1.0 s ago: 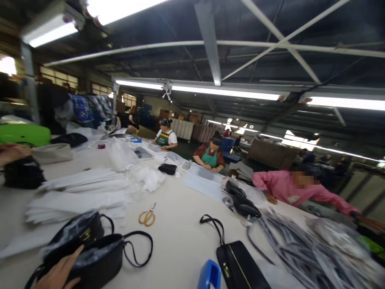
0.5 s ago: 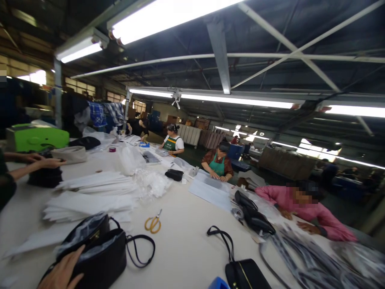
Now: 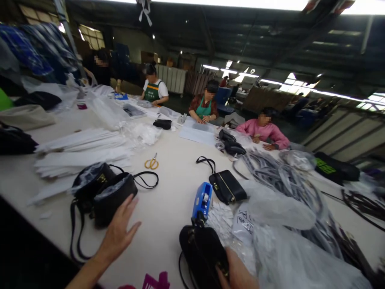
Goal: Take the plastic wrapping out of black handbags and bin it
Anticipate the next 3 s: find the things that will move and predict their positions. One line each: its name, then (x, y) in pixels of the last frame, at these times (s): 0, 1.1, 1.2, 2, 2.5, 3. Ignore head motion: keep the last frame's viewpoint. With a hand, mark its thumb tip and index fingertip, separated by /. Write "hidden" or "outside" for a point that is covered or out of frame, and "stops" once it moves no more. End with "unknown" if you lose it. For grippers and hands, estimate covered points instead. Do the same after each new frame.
black zippered handbag: (203, 254) (184, 272) (186, 271) (189, 266) (192, 267) (192, 268)
left hand: (137, 219)/(138, 199) (177, 278)/(176, 280) (179, 284)/outside (182, 288)/(179, 284) (181, 287)/(183, 281) outside/(182, 284)
right hand: (213, 265)/(210, 248) (204, 276)/(201, 278) (207, 266)/(206, 274) outside outside outside

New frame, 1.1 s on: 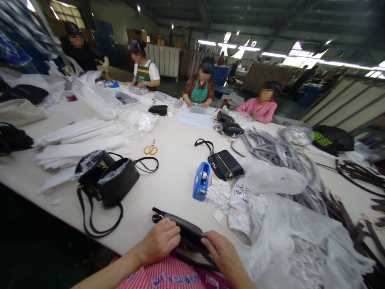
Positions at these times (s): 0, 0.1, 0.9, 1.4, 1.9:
black zippered handbag: (185, 235) (187, 235) (190, 231) stops
left hand: (179, 239)/(178, 241) (180, 243)/(177, 249) (184, 247)/(181, 245) (183, 246)/(185, 242) (187, 249)/(184, 244)
right hand: (203, 237)/(201, 240) (205, 230)/(206, 236) (316, 266)/(307, 262) (292, 268)/(288, 256) (311, 272)/(308, 276)

